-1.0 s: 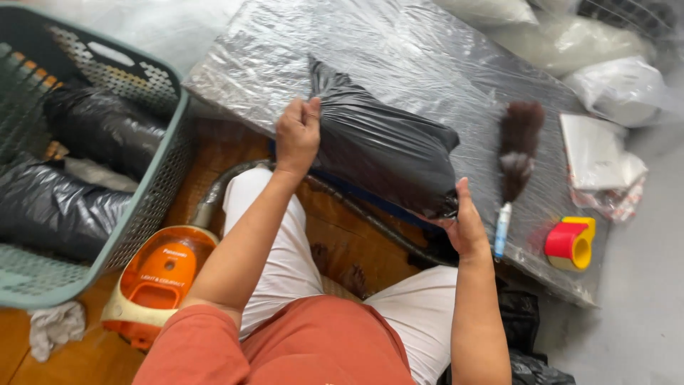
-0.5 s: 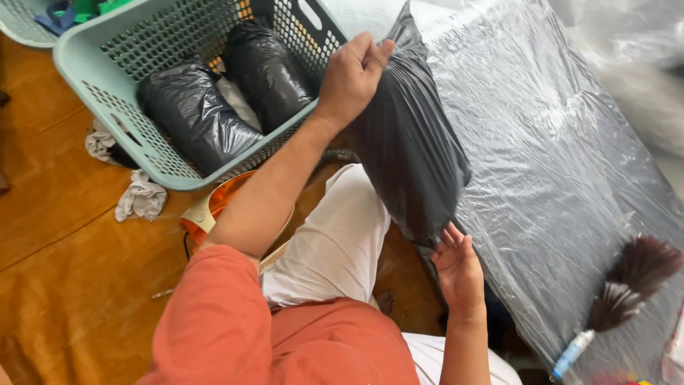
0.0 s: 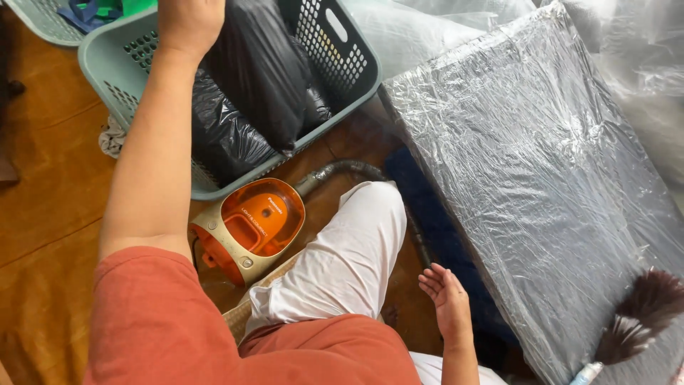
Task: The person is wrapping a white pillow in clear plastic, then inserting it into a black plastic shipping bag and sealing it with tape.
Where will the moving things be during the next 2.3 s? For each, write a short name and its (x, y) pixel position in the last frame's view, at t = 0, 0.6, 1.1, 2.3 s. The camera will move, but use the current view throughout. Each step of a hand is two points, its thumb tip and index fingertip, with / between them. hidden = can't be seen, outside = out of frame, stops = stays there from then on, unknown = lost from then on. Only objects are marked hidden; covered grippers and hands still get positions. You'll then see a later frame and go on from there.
black plastic shipping bag package: (260, 70) (280, 70) (283, 82) (252, 118)
left hand: outside/(209, 6) outside/(184, 1) (215, 39)/(218, 55) (196, 47)/(188, 61)
right hand: (449, 273)/(433, 267) (435, 268)/(422, 266) (425, 279)/(418, 278) (424, 303)/(423, 307)

